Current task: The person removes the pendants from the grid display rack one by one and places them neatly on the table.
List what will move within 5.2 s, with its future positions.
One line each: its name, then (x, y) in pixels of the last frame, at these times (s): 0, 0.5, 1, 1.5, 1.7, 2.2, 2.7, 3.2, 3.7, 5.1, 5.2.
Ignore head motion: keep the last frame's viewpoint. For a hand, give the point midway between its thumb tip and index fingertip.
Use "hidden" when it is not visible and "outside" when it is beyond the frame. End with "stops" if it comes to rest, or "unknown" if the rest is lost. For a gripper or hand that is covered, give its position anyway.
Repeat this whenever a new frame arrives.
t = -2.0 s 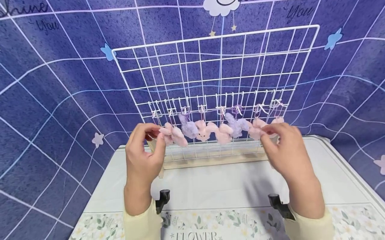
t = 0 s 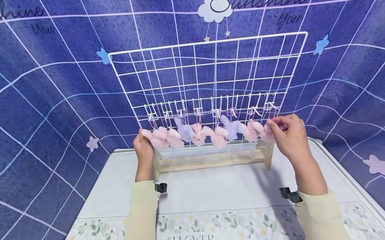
pink plush bunny pendant: (268, 133) (270, 132) (271, 141) (265, 148) (262, 151) (266, 157) (264, 164) (261, 175) (271, 189) (264, 195) (264, 195)
right hand: (267, 122) (269, 118) (268, 124) (261, 139) (260, 145) (263, 150) (259, 157) (256, 166) (251, 175) (254, 188) (254, 188)

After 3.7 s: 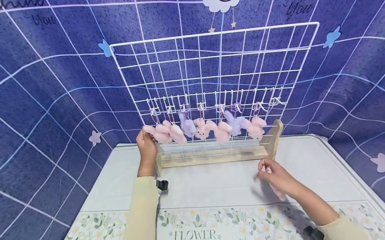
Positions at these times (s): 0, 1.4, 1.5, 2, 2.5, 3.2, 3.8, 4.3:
pink plush bunny pendant: (276, 187) (267, 193) stops
right hand: (254, 172) (257, 185) (257, 185) (251, 160) (255, 136) (247, 129) (244, 129) (254, 129)

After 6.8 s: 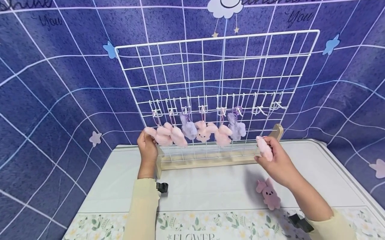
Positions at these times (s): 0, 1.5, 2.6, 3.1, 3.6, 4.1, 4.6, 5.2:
pink plush bunny pendant: (264, 149) (247, 181) (249, 191) (251, 192) (252, 191) stops
right hand: (254, 150) (240, 182) (242, 192) (247, 194) (250, 193) (252, 192) (245, 179) (236, 143)

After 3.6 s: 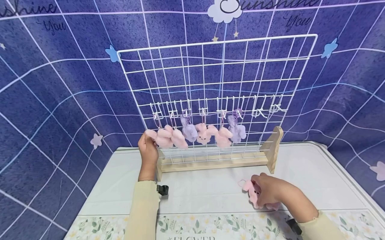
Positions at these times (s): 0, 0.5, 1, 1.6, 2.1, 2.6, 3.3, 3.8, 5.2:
purple plush bunny pendant: (238, 131) (238, 131) (238, 131) (238, 131) (236, 130) (235, 131) (242, 133) (244, 135) (241, 148)
right hand: (251, 195) (253, 194) (245, 181) (236, 145) (237, 141) (236, 142) (240, 139) (241, 140) (244, 148)

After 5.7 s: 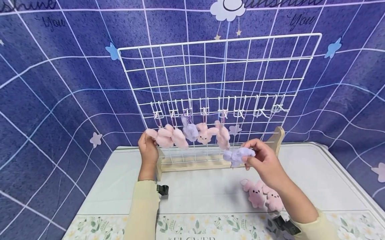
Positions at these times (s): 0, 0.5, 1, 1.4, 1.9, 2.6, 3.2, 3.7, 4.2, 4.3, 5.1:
purple plush bunny pendant: (238, 156) (235, 166) (234, 169) (236, 176) (235, 177) (235, 186) (236, 188) stops
right hand: (240, 155) (233, 164) (233, 168) (233, 171) (232, 176) (234, 190) (233, 190) (234, 192) (229, 187) (226, 180) (213, 155)

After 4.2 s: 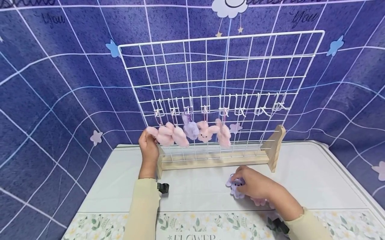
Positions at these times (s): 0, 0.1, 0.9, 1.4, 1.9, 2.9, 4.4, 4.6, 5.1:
pink plush bunny pendant: (223, 135) (223, 135) (223, 135) (224, 135) (233, 129) (236, 134) (231, 157) (230, 156) (227, 160)
right hand: (229, 186) (226, 178) (214, 154) (220, 151) (229, 147) (236, 151) (225, 155) (225, 157) (221, 159)

